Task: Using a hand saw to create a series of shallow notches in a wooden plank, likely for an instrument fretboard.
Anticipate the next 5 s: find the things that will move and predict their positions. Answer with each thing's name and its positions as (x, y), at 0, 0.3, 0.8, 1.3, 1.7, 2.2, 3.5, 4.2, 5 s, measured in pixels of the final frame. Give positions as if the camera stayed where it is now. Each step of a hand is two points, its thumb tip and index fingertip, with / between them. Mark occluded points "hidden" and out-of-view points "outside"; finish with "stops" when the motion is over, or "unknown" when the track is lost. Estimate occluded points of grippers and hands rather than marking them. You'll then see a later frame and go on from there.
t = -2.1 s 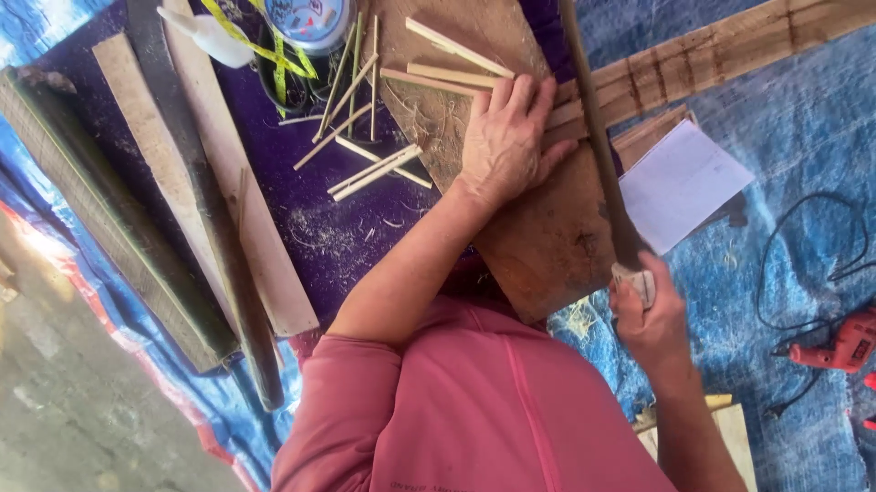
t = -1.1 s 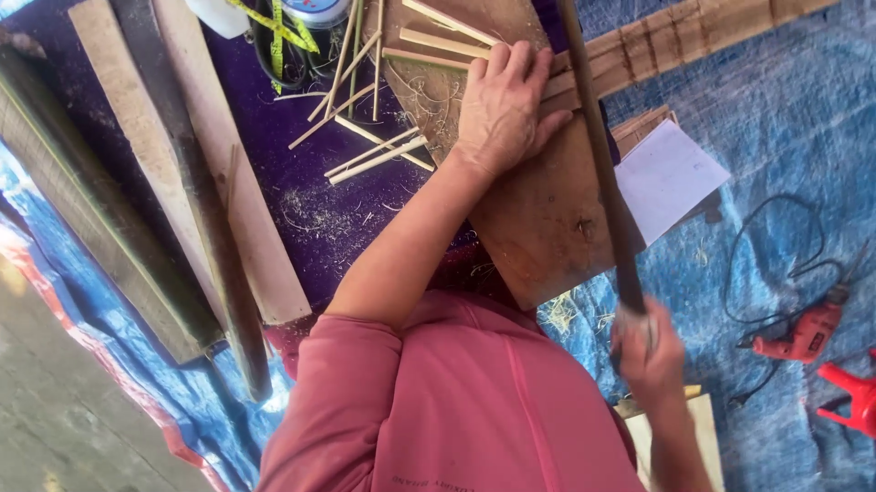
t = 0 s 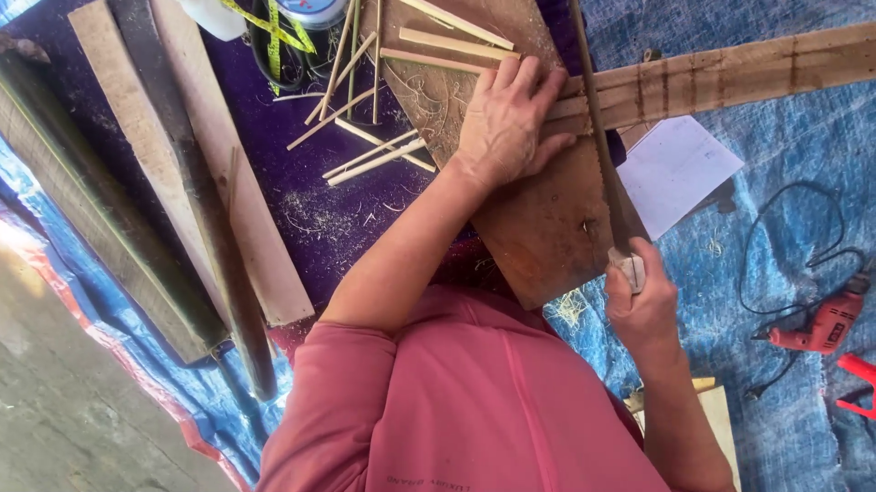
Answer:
hand saw with black and white handle: (606, 150) (611, 154) (611, 197) (611, 196) (612, 228) (610, 246) (598, 200) (599, 260) (780, 323)
notched wooden plank: (698, 82) (698, 86) (679, 66) (650, 90) (623, 82) (617, 89) (611, 88) (603, 91) (687, 166)
left hand: (575, 138)/(558, 67) (572, 149)/(556, 83) (572, 143)/(553, 82) (573, 142)/(557, 78) (569, 134)/(551, 77) (564, 132)/(551, 73) (564, 138)/(547, 75) (553, 137)/(542, 74) (521, 142)/(543, 145)
right hand: (615, 268)/(630, 242) (634, 270)/(631, 254) (640, 320)/(643, 295) (624, 311)/(625, 291) (636, 340)/(637, 317) (629, 357)/(635, 330) (622, 315)/(632, 285) (635, 388)/(639, 359) (798, 365)/(736, 329)

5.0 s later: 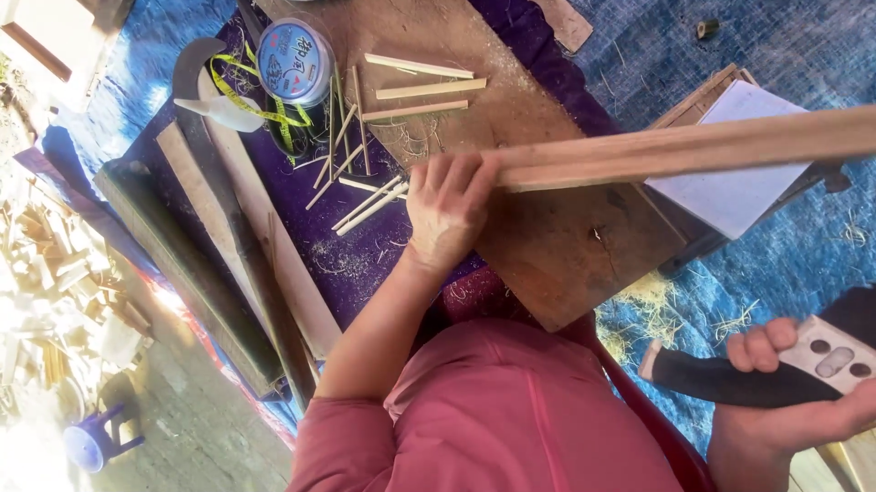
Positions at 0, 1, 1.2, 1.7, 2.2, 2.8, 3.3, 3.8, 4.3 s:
hand saw with black and white handle: (851, 325) (596, 121) (638, 121) (792, 193) (662, 95) (478, 54) (445, 64) (444, 97) (467, 103)
notched wooden plank: (664, 152) (440, 179) (451, 169) (529, 157) (497, 183) (483, 188) stops
thin bamboo stick: (361, 120) (361, 120) (361, 120) (361, 120) (361, 120) (361, 120) (362, 119) (393, 218) (401, 220)
left hand: (468, 163)/(492, 162) (395, 268)/(359, 243) (448, 235)/(386, 193) (505, 203)/(476, 138) (416, 216)/(387, 189) (378, 245)/(360, 227) (374, 156)/(366, 169) (404, 256)/(409, 262) (418, 254)/(421, 273)
right hand: outside/(795, 337) (625, 276)/(617, 238) (655, 314)/(644, 272) (746, 344)/(742, 304) (680, 266)/(699, 224) (483, 141)/(490, 87) (491, 152)/(471, 111) (445, 256)/(421, 235) (418, 222)/(391, 182)

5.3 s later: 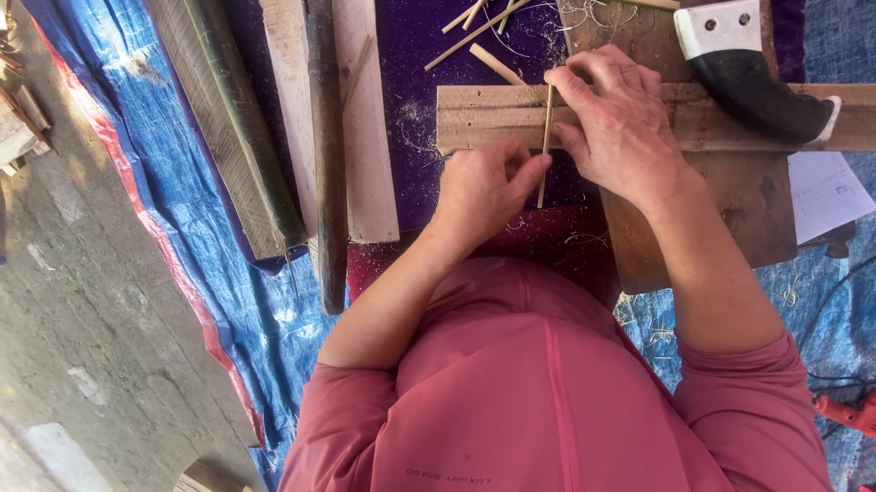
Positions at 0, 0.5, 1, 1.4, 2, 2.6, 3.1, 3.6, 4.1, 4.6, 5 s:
hand saw with black and white handle: (716, 11) (716, 11) (716, 11) outside outside outside outside outside (824, 166) (791, 117) (792, 140)
notched wooden plank: (677, 118) (677, 118) (677, 118) (677, 118) (677, 118) (677, 118) (687, 125) (784, 81) outside (875, 47) outside
thin bamboo stick: (546, 144) (546, 134) (536, 121) (467, 111) (403, 42) stops
long-handled curved machete: (323, 61) (323, 61) (323, 61) (323, 61) (325, 41) (298, 64) (329, 61) stops
left hand: (547, 159)/(526, 172) (550, 131)/(533, 134) (530, 129)/(526, 120) (447, 91)/(452, 8) (362, 63)/(327, 27) (317, 97)/(296, 67) (480, 136)/(469, 54) (584, 158)/(580, 90) (761, 74)/(718, 47) (733, 67)/(718, 43) (762, 79)/(742, 45)
right hand: (560, 134)/(550, 77) (580, 139)/(580, 101) (633, 118)/(646, 76) (705, 95)/(752, 29) (718, 110)/(763, 45) (683, 119)/(732, 54) (760, 69)/(799, 20) outside (782, 342)/(815, 315) (755, 264)/(788, 232) (756, 288)/(787, 263)

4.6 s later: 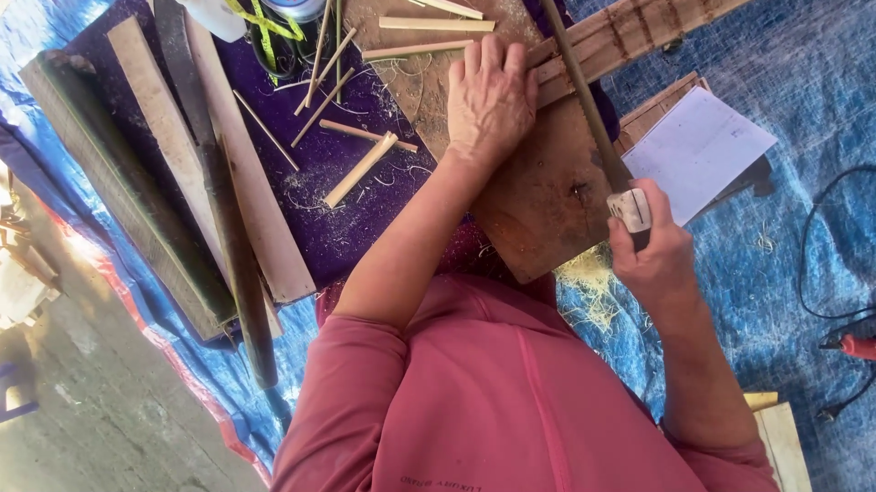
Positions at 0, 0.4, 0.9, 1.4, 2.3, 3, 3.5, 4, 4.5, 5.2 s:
hand saw with black and white handle: (586, 96) (599, 112) (592, 117) (602, 153) (594, 134) (611, 165) (610, 149) (610, 134) (602, 130) (597, 152)
notched wooden plank: (646, 19) (705, 67) (674, 31) (658, 38) (654, 51) (648, 47) (639, 59) (628, 66) (625, 72) (646, 54)
left hand: (531, 71)/(513, 56) (549, 74)/(527, 53) (527, 62)/(523, 56) (565, 106)/(532, 52) (568, 110)/(536, 49) (570, 110)/(539, 46) (571, 110)/(538, 43) (573, 109)/(541, 45) (570, 107)/(541, 53) (568, 108)/(537, 41)
right hand: (616, 225)/(632, 189) (628, 246)/(646, 215) (608, 244)/(626, 211) (630, 285)/(646, 258) (619, 255)/(635, 223) (626, 293)/(644, 265) (626, 275)/(647, 239) (629, 254)/(646, 218) (627, 241)/(634, 213) (615, 281)/(628, 246)

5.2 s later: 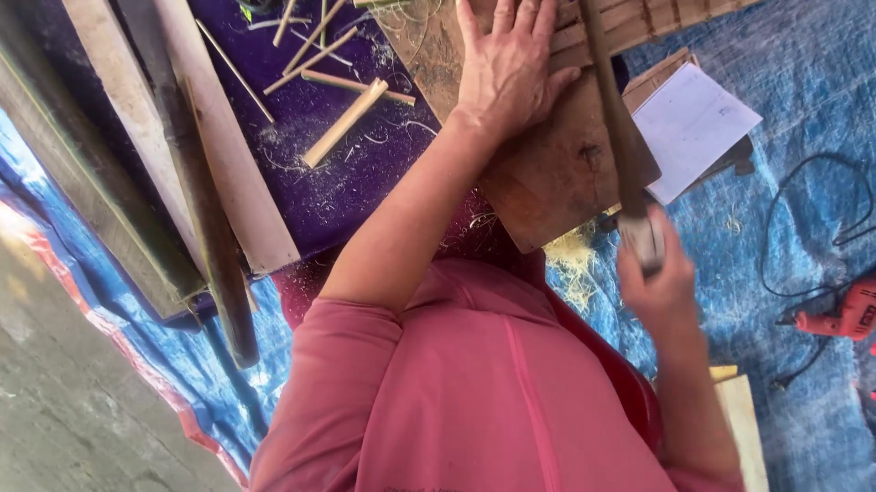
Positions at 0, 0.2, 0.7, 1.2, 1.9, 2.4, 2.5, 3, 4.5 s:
hand saw with black and white handle: (613, 109) (620, 134) (622, 123) (678, 48) (608, 105) (608, 101) (607, 86) (611, 80) (606, 92)
notched wooden plank: (657, 14) (643, 14) (638, 16) (715, 2) (685, 4) (685, 2) (672, 8) (669, 10) (654, 20)
left hand: (581, 63)/outside (577, 68)/outside (577, 67)/outside (578, 76)/outside (570, 77)/(544, 2) (570, 75)/(545, 2) (572, 73)/(546, 1) (575, 69)/outside (580, 71)/outside
right hand: (622, 249)/(636, 213) (633, 268)/(644, 240) (636, 257)/(659, 220) (663, 182)/(672, 164) (619, 240)/(640, 207) (618, 235)/(638, 200) (617, 220)/(638, 183) (623, 214)/(639, 178) (614, 225)/(637, 188)

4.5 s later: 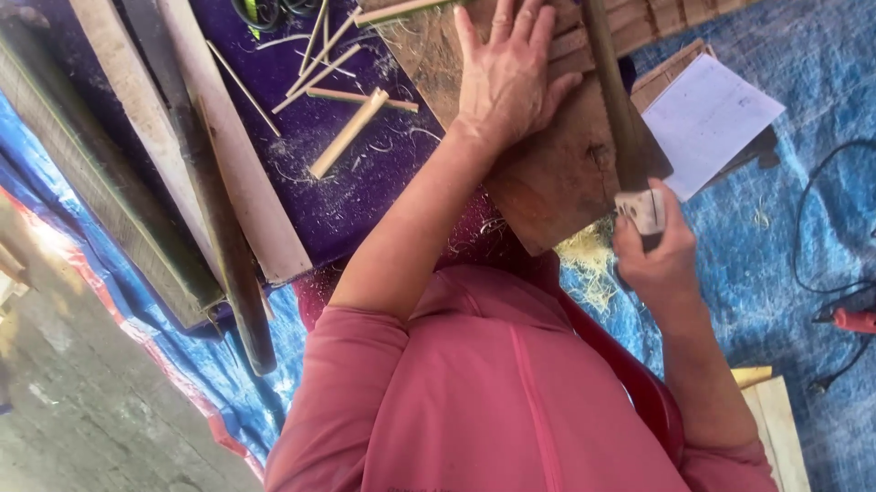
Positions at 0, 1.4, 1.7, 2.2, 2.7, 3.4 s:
hand saw with black and white handle: (613, 89) (624, 138) (625, 154) (618, 113) (648, 156) (839, 207)
notched wooden plank: (660, 14) (627, 39) (626, 33) (691, 50) (699, 8) (719, 20)
left hand: (585, 69)/outside (586, 71)/(554, 10) (583, 71)/outside (590, 91)/(564, 17) (589, 88)/(553, 19) (559, 29)/(555, 36)
right hand: (627, 225)/(649, 186) (638, 263)/(658, 232) (636, 289)/(661, 255) (621, 239)/(643, 204) (665, 313)/(655, 325) (752, 281)/(749, 272)

